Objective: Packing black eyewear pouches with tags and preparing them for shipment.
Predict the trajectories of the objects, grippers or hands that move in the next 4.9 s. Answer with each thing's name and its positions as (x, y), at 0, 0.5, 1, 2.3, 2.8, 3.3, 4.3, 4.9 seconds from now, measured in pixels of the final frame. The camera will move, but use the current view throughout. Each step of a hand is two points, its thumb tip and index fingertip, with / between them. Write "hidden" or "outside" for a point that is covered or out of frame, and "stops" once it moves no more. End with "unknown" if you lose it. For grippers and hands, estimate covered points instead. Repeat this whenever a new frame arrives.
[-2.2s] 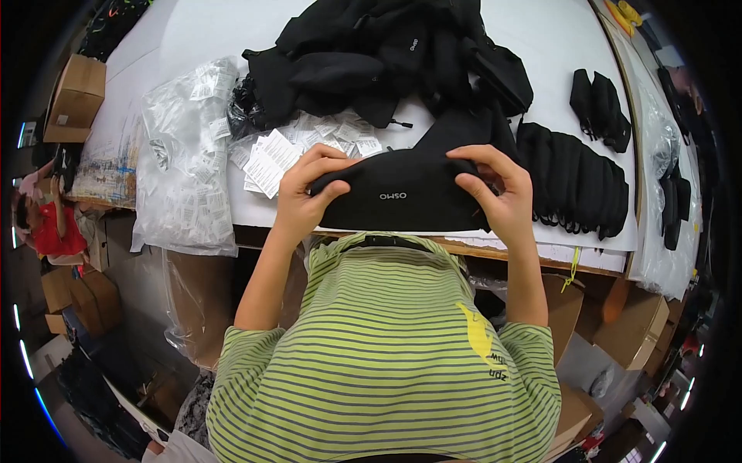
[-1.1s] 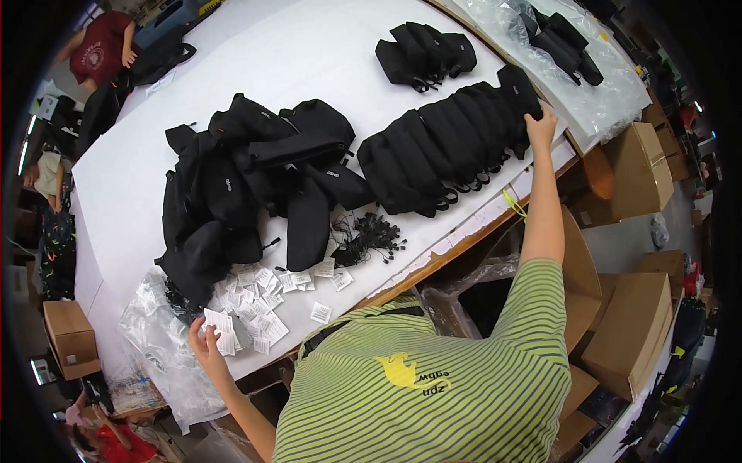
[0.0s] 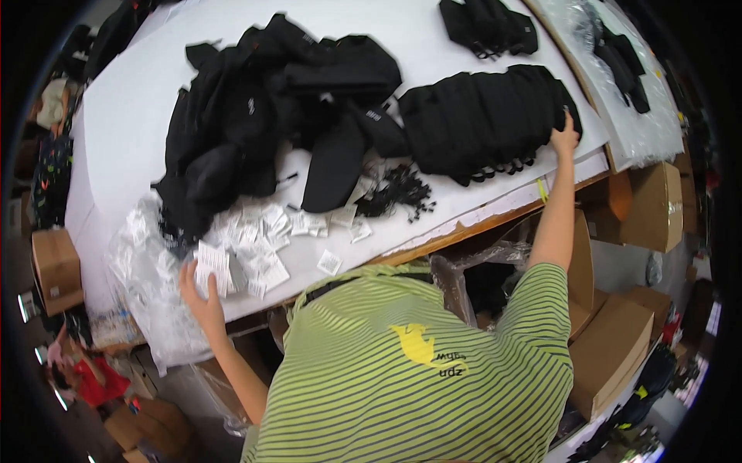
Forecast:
black zippered pouch: (565, 110) (551, 101) stops
black and white hang tag: (212, 266) (206, 266) (206, 270) (300, 266) (297, 268) (292, 263) (298, 263) (298, 261)
black tag string: hidden hidden hidden (337, 183) (300, 236) (299, 229) (304, 235) (305, 236)
left hand: (211, 275)/(195, 263) (215, 276)/(213, 272) (214, 279)/(208, 275) (305, 270)/(304, 257) (301, 263)/(296, 243) (296, 260)/(288, 239) (296, 261)/(294, 243) (300, 256)/(295, 238)
right hand: (550, 126)/(565, 109) (366, 229)/(365, 221) (353, 209)/(360, 205) (342, 191)/(336, 167) (304, 243)/(294, 229) (302, 235)/(301, 219) (305, 238)/(307, 235) (307, 238)/(309, 231)

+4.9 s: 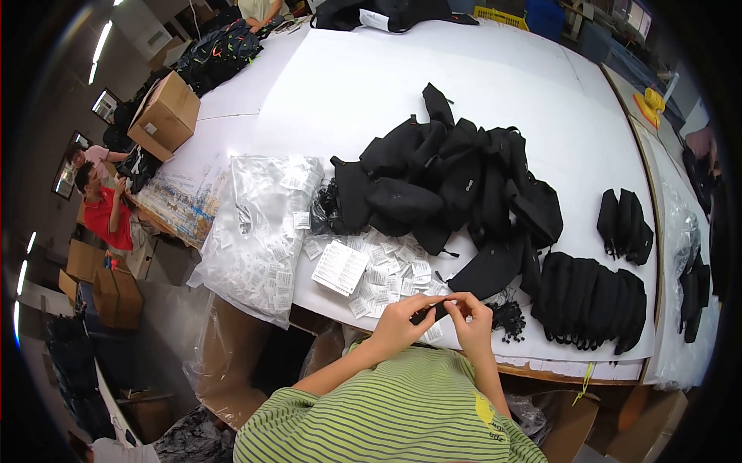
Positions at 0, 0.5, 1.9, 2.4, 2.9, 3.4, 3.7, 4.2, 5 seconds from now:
black zippered pouch: (403, 199) (403, 199) (403, 199) (400, 176) (405, 201) (403, 229) (406, 243) (415, 247) (416, 251)
black and white hang tag: (427, 314) (429, 309) (434, 327) (445, 317) (440, 315) (438, 296) (421, 302) (419, 312) hidden
black tag string: (446, 301) (445, 297) (454, 304) (464, 298) (452, 293) (436, 277) (415, 287) (418, 290) (432, 298)
left hand: (433, 311)/(441, 298) (434, 308)/(440, 295) (413, 251)/(411, 232) (393, 179)/(386, 176) (406, 254)/(417, 245) (414, 284)/(410, 279) (407, 295)/(401, 291) (411, 292)/(410, 288) (431, 303)/(427, 301)
right hand: (446, 304)/(449, 299) (444, 303)/(451, 303) (457, 299)/(453, 308) (473, 297)/(466, 301) (465, 296)/(458, 301) (436, 284)/(437, 285) (419, 293)/(420, 289) (421, 303)/(422, 297) (437, 295)/(439, 297)

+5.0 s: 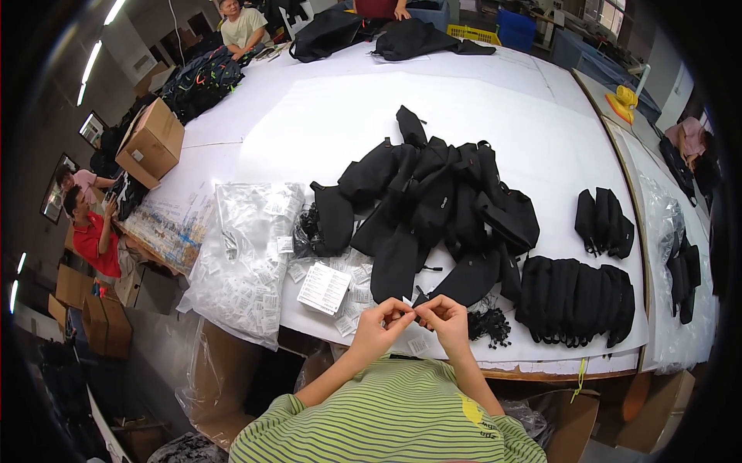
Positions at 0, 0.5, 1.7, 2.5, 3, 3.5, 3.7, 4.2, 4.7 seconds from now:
black zippered pouch: (394, 267) (394, 268) (394, 268) (394, 269) (395, 269) (395, 269) (396, 268) (410, 287) (424, 342)
black and white hang tag: hidden hidden (418, 326) (421, 327) (424, 328) (420, 330) (427, 336) (446, 351) (466, 368)
left hand: (412, 316)/(409, 314) (414, 313)/(411, 312) (411, 316)/(409, 314) (413, 314)/(410, 312) (412, 316)/(411, 314) (412, 318)/(407, 313) (415, 318)/(409, 312) (455, 359)/(454, 355) (410, 325)/(416, 307)
right hand: (419, 308)/(420, 310) (422, 306)/(422, 308) (419, 308)/(421, 310) (419, 306)/(422, 309) (419, 307)/(420, 311) (417, 311)/(420, 314) (419, 315)/(423, 318) (424, 295)/(425, 285) (431, 327)/(420, 316)

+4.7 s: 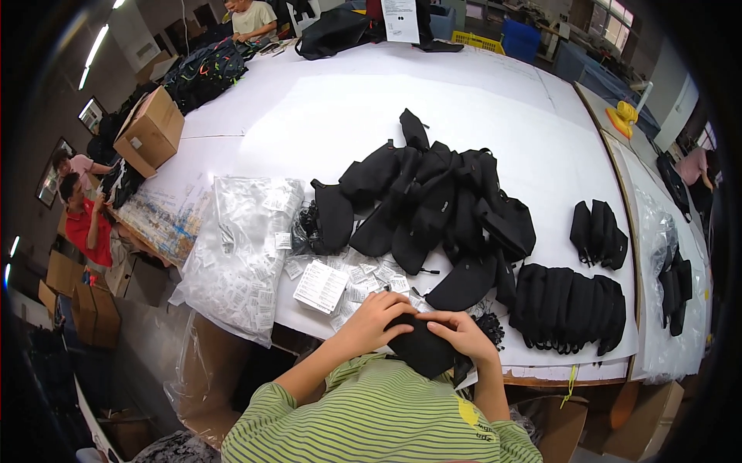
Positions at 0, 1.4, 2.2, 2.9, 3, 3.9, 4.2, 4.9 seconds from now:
black zippered pouch: (420, 344) (410, 347) (408, 352) (396, 338) (393, 328) (412, 338) (413, 340) (414, 345)
black and white hang tag: (461, 370) (451, 376) (451, 366) (450, 359) (449, 356) (495, 283) stops
left hand: (407, 326)/(414, 308) (397, 352)/(401, 341) (393, 358)/(397, 348) (377, 354)/(376, 342) (379, 345)/(377, 333) (406, 346)/(403, 334) (409, 350)/(405, 338) (411, 356)/(408, 343)
right hand: (428, 328)/(417, 318) (420, 331)/(419, 319) (415, 336)/(413, 326) (443, 363)/(447, 335) (445, 365)/(448, 347) (498, 284)/(485, 283) (501, 285)/(493, 295) (500, 275)/(488, 285)

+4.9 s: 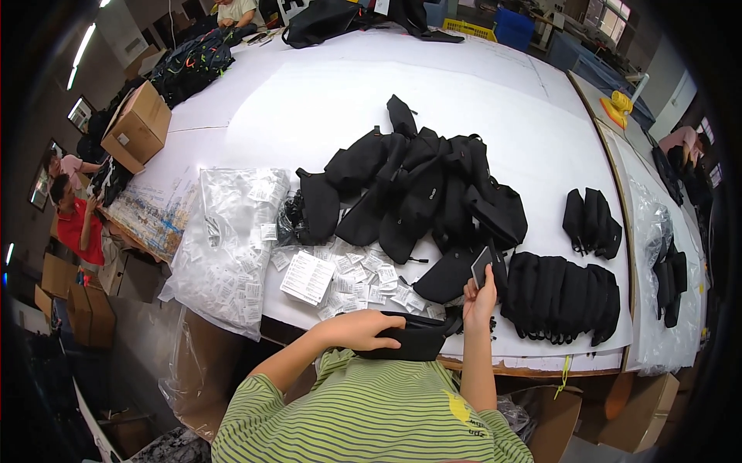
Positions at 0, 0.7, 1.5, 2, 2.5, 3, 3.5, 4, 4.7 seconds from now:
black zippered pouch: (403, 336) (403, 334) (396, 326) (397, 331) (393, 338) (380, 336) (403, 294) (390, 251) (367, 242)
black and white hang tag: (482, 267) (499, 270) (490, 275) hidden hidden hidden hidden hidden hidden
small white desiccant packet: hidden hidden hidden hidden hidden (366, 264) (376, 242) hidden hidden
left hand: (400, 347)/(397, 334) (400, 345)/(398, 332) (394, 336)/(392, 323) (389, 333)/(393, 321) (386, 343)/(395, 327) (373, 277)/(372, 265) (368, 249)/(367, 244) (364, 253)/(341, 227) (370, 247)/(370, 233)
right hand: (491, 263)/(479, 274) (497, 267)/(491, 275) (497, 266)/(492, 283) (404, 316)/(408, 313) (423, 303)/(424, 301) (412, 349)/(419, 336) (429, 317)/(434, 310) (421, 276)/(422, 267) (425, 267)/(427, 260)

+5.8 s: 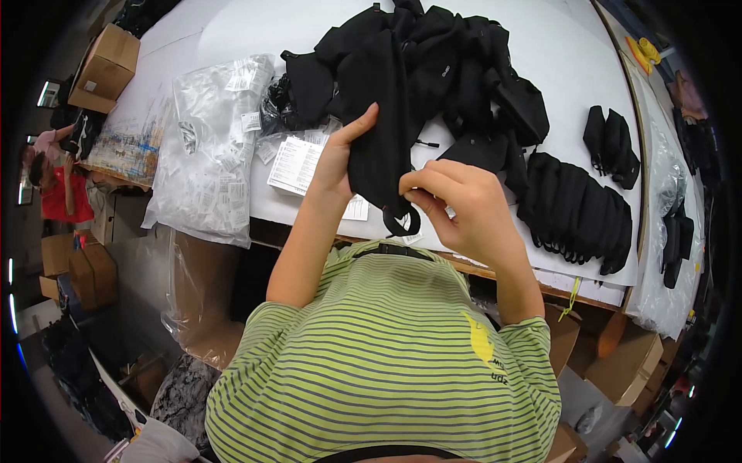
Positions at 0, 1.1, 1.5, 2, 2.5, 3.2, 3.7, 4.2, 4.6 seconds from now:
black zippered pouch: (378, 127) (397, 159) (376, 135) (421, 154) (441, 208) (640, 238) (619, 229) (611, 240) (620, 227)
left hand: (368, 109)/(392, 110) (393, 151)/(406, 140) (361, 110)/(386, 121) (377, 149)/(361, 119) (389, 184)/(387, 175) (433, 192)/(440, 194) (416, 200)/(420, 204) (412, 206)/(417, 209) (328, 163)/(314, 138)
right hand: (419, 192)/(418, 188) (453, 114)/(452, 109) (399, 216)/(397, 203) (447, 198)/(443, 148) (482, 230)/(471, 202) (625, 248)/(634, 252) (610, 235)/(613, 236) (600, 237)/(611, 238) (597, 228)/(607, 223)

